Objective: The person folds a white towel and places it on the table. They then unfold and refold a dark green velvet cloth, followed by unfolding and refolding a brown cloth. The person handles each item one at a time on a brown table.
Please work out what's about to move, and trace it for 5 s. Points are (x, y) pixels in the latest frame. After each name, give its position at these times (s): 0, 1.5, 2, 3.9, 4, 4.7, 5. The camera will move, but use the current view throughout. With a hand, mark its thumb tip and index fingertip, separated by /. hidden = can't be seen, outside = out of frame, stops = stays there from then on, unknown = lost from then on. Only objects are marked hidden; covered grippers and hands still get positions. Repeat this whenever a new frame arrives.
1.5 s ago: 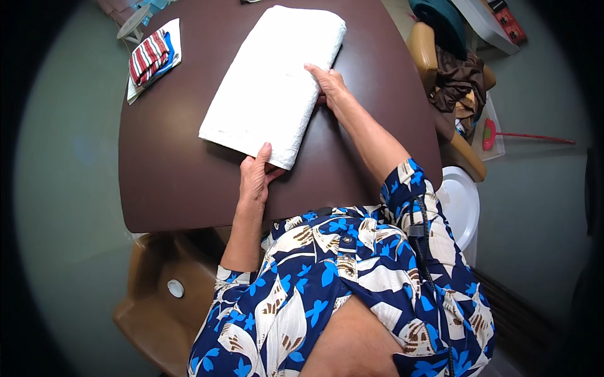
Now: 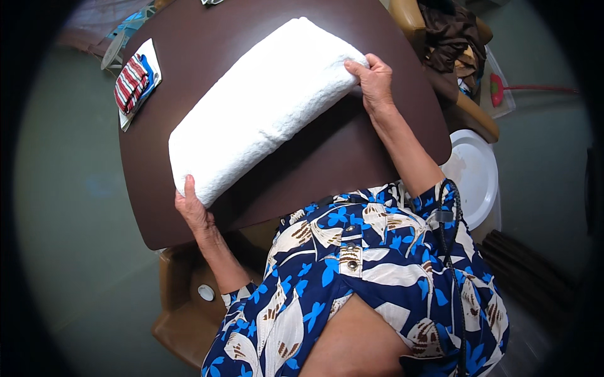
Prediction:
white towel: (267, 108) (266, 114) (280, 118) outside stops
left hand: (188, 176)/(188, 169) (196, 156)/(207, 152) (203, 158)/(213, 149) (278, 73)/(264, 59) (280, 74)/(266, 60) (301, 74)/(287, 57) unknown
right hand: (344, 64)/(358, 72) (329, 81)/(324, 84) (362, 94)/(346, 83) (393, 121)/(401, 102) (393, 121)/(401, 102) (398, 116)/(403, 105) (399, 116)/(403, 106)

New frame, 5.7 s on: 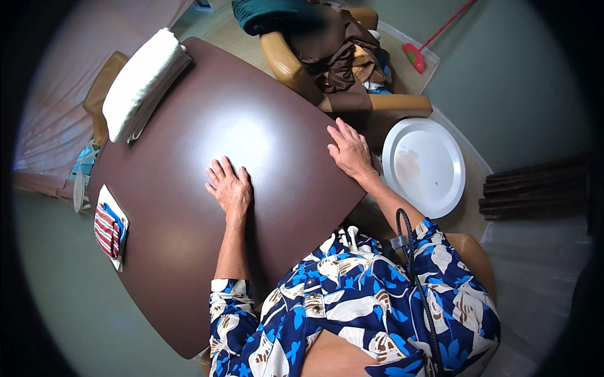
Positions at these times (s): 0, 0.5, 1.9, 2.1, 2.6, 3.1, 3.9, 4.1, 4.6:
dark green velvet cloth: (272, 15) hidden outside outside outside (308, 162) (298, 162) (260, 177) (258, 197)
left hand: (242, 170)/(222, 159) (243, 169)/(223, 158) (272, 191)/(245, 171) unknown
right hand: (332, 147)/(332, 129) (335, 124)/(338, 118) outside outside outside (290, 235)/(284, 235) (284, 228)/(273, 233) (283, 223)/(281, 225) (314, 233)/(295, 234)

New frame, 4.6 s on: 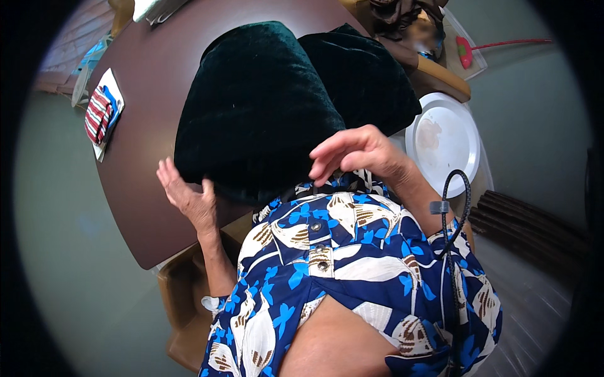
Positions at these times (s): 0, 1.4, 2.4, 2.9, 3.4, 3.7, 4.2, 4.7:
dark green velvet cloth: (278, 108) (243, 139) (264, 132) (264, 127) (272, 128) (281, 128) (266, 129) (285, 125)
left hand: (202, 176)/(171, 157) (136, 228)/(136, 229) unknown
right hand: (341, 164)/(317, 156) (331, 141)/(325, 132) (349, 108)/(347, 110) (432, 126)/(430, 126) (377, 171)/(378, 173) (375, 148)/(362, 155) (384, 135)/(378, 142) (419, 156)/(415, 166)

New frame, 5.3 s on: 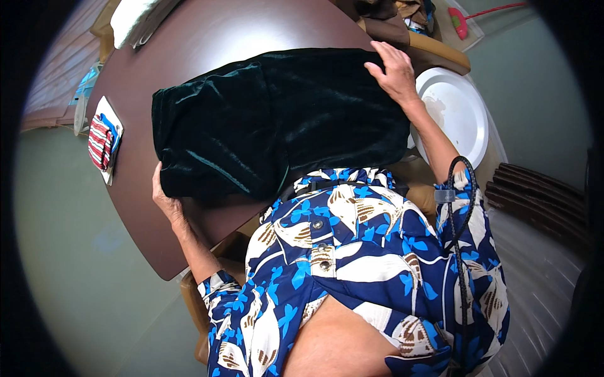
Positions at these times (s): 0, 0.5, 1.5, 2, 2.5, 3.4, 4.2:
dark green velvet cloth: (281, 121) (289, 114) (278, 122) (267, 122) (274, 112) (283, 124) (282, 125)
left hand: (169, 172)/(160, 161) (157, 164)/(169, 150) (158, 168)/(166, 153) (166, 187)/(170, 179) (170, 172)/(162, 154) (173, 155)/(153, 149) (136, 193)/(129, 184)
right hand: (370, 63)/(377, 44) (406, 55)/(415, 56) (373, 62)/(382, 59) (384, 58)/(392, 59) (405, 57)/(411, 63) (384, 58)/(385, 46) (406, 61)/(408, 64)

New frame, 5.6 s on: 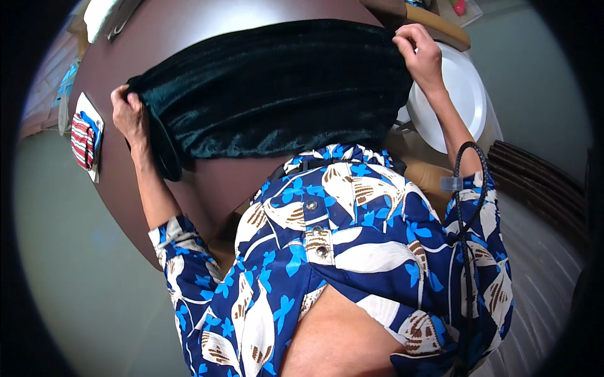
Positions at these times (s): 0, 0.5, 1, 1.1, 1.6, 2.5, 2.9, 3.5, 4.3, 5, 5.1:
dark green velvet cloth: (269, 92) (269, 95) (266, 92) (264, 91) (259, 77) (249, 68) (248, 74) (251, 86) (237, 96) (249, 108) (249, 109)
left hand: (130, 90)/(126, 84) (189, 109)/(184, 98) (200, 137)/(196, 132) (194, 137)/(192, 135) (162, 61)/(161, 57) (159, 110)/(178, 97) (140, 117)/(154, 99) (195, 109)/(192, 99) (138, 149)/(145, 128) (138, 161)/(140, 139) (140, 161)/(142, 140)
right hand: (396, 43)/(399, 43) (356, 119)/(348, 111) (342, 121)/(343, 99) (341, 126)/(340, 101) (360, 82)/(355, 84) (341, 80)/(354, 88) (325, 96)/(327, 90) (237, 79)/(235, 33) (202, 34)/(201, 28) (345, 49)/(347, 48) (348, 37)/(350, 37)

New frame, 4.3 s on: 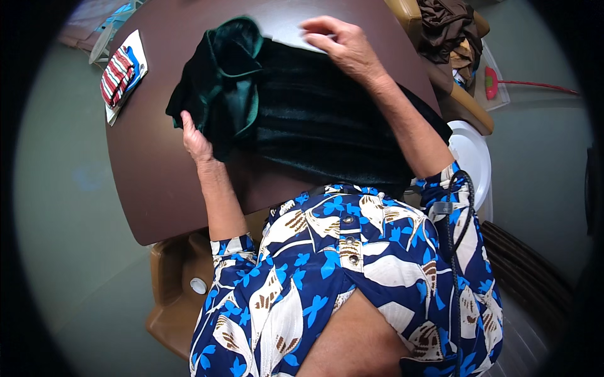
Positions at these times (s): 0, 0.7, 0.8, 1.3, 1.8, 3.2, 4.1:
dark green velvet cloth: (297, 108) (309, 123) (310, 124) (298, 121) (314, 135) (360, 132) (360, 85)
left hand: (184, 110)/(199, 94) (178, 121)/(191, 102) (180, 123)/(192, 103) (146, 123)/(157, 102) (160, 144)/(166, 142) (324, 97)/(325, 96) outside
right hand: (311, 42)/(308, 36) (400, 108)/(401, 107) (407, 100)/(408, 100) outside (429, 134)/(431, 124) (424, 169)/(425, 164) (435, 120)/(432, 122)

